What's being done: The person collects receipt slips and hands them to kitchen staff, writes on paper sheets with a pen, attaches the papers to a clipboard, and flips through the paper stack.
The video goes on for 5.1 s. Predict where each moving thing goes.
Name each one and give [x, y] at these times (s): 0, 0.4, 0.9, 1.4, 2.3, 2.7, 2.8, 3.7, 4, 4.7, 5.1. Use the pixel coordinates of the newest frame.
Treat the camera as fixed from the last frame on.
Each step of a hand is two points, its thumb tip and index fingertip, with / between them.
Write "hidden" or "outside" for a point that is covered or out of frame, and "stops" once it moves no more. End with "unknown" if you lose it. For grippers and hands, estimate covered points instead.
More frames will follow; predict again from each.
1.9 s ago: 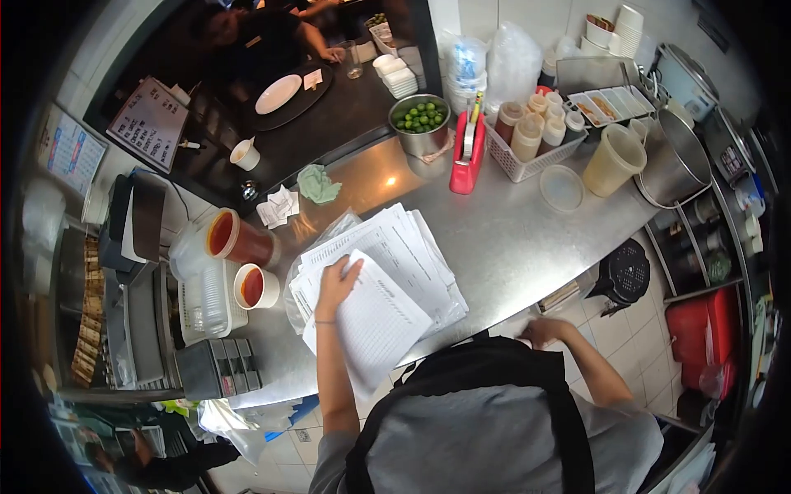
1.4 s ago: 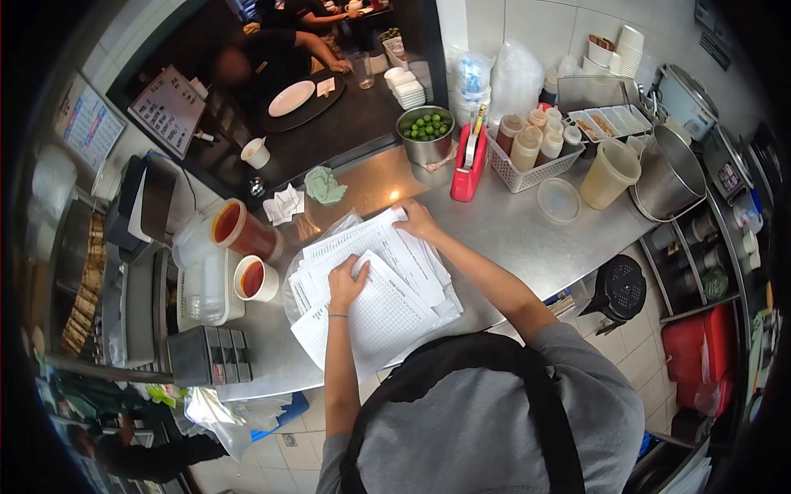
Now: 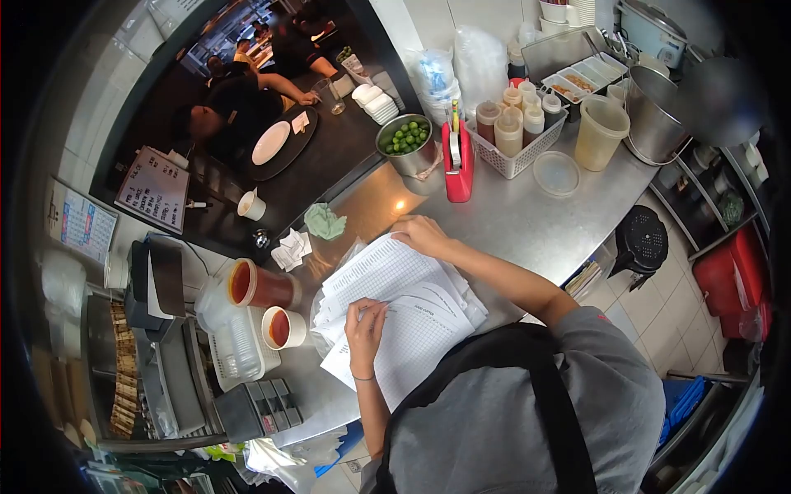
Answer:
white grid form titled FOOD CUTTER: [395, 346] [393, 342] [402, 332] [399, 338] [382, 320] [362, 311] [349, 304] [255, 249] [285, 248] [387, 293] [396, 301]
white grid sheet with item list: [381, 272] [367, 269] [371, 202] [409, 222] [436, 290] [433, 279] [431, 277] [409, 305] [414, 314] [433, 256] [433, 256]
left hand: [384, 310]/[382, 305] [383, 303]/[381, 297] [383, 275]/[377, 273] [370, 270]/[365, 259] [370, 265]/[375, 266] [328, 271]/[330, 265] [300, 269]/[302, 264] [187, 251]/[195, 249] [216, 254]/[222, 250] [323, 301]/[321, 294] [339, 312]/[312, 307]
right hand: [396, 238]/[395, 232] [390, 230]/[387, 225] [379, 137]/[375, 130] [380, 126]/[366, 109] [399, 233]/[388, 224] [419, 221]/[392, 211] [414, 222]/[388, 214] [376, 261]/[356, 255] [355, 256]/[345, 246] [408, 256]/[398, 244] [416, 260]/[404, 244]

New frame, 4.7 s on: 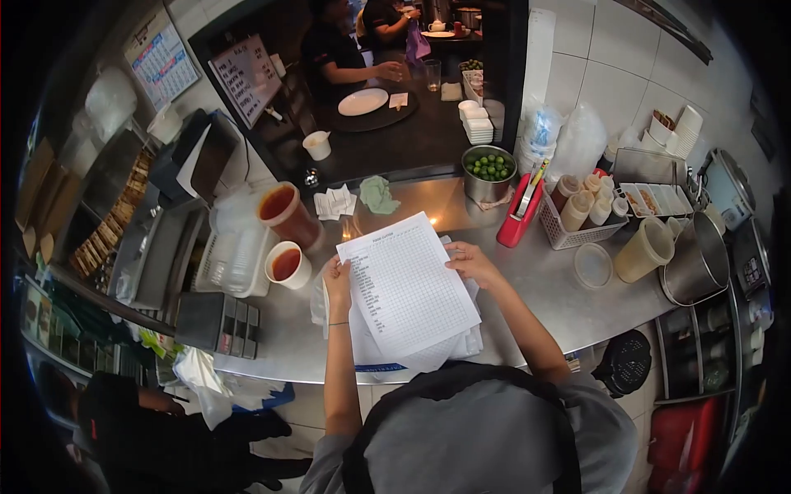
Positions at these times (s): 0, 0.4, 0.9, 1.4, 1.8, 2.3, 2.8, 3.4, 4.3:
white grid form titled FOOD CUTTER: [407, 287] [411, 299] [411, 302] [406, 307] stops
left hand: [348, 262]/[348, 255] [356, 279]/[335, 262] [354, 280]/[353, 263] [356, 281]/[357, 267] [355, 281]/[357, 267] [356, 281]/[358, 266] [356, 281]/[358, 266] [353, 290]/[353, 274] [354, 293]/[345, 288]
right hand: [447, 265]/[443, 251] [448, 272]/[445, 254] [446, 271]/[445, 252] [395, 301]/[396, 271] [396, 300]/[393, 272] [396, 301]/[393, 275] [399, 299]/[394, 275] [508, 171]/[521, 164] [371, 240]/[380, 216]

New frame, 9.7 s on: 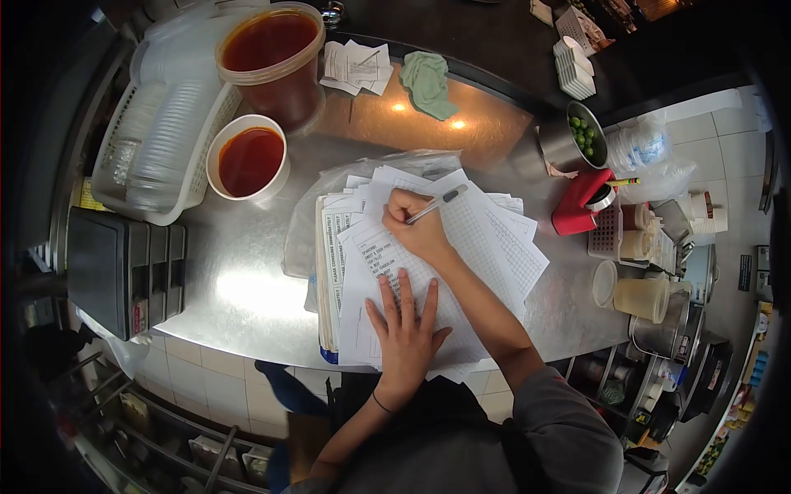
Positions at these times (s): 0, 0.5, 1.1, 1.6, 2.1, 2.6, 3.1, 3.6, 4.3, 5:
clear ballpoint pen with black cap: [430, 207] [443, 203] [438, 206] [442, 206] [441, 204] [450, 200] [448, 199] [452, 199] [456, 197] [450, 198]
right hand: [385, 213]/[407, 218] [392, 212]/[413, 215] [392, 212]/[412, 215] [398, 209]/[418, 213] [397, 209]/[416, 212] [404, 204]/[423, 211] stops

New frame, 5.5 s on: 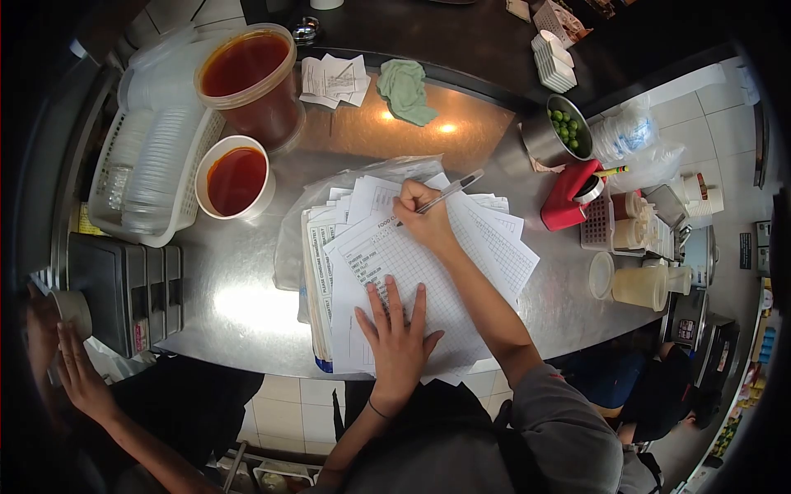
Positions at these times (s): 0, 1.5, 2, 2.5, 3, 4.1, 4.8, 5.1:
clear ballpoint pen with black cap: [441, 199] [439, 199] [459, 186] [449, 193] [451, 190] [450, 189] [464, 185] [459, 185]
right hand: [393, 205]/[413, 211] [400, 202]/[418, 208] [410, 194]/[436, 202] [405, 201]/[426, 204] [404, 204]/[423, 204] [411, 197]/[431, 199] [422, 190]/[442, 195] [420, 191]/[439, 196]

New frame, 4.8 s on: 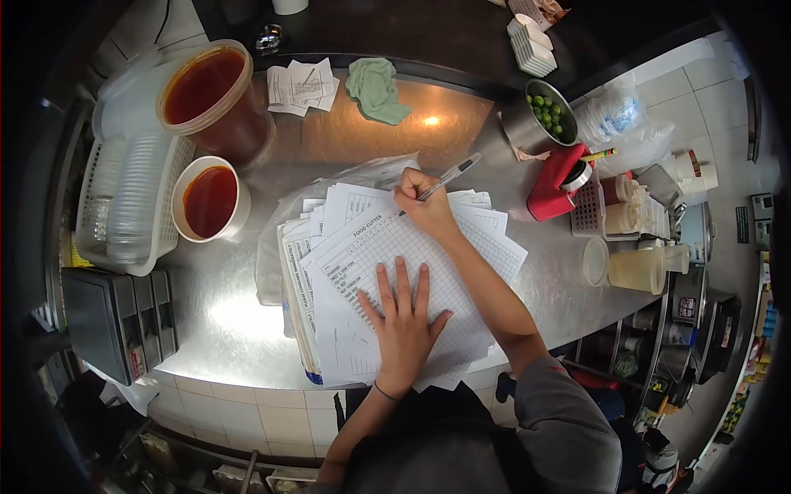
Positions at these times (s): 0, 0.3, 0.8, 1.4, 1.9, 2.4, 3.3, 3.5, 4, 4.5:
white grid form titled FOOD CUTTER: [397, 288] [397, 288] [397, 288] [397, 288] [397, 288] [397, 288] [390, 297] [390, 293] [389, 308] [356, 321]
clear ballpoint pen with black cap: [440, 184] [434, 185] [445, 180] [450, 175] [443, 178] [455, 176] [455, 214] [473, 202] [450, 188] [444, 238]
right hand: [396, 193]/[417, 197] [394, 194]/[414, 199] [398, 191]/[419, 195] [405, 187]/[426, 190] [404, 189]/[423, 191] [414, 176]/[433, 185] [443, 177]/[399, 184] [448, 174]/[405, 187] [421, 173]/[394, 204] [442, 207]/[393, 217]

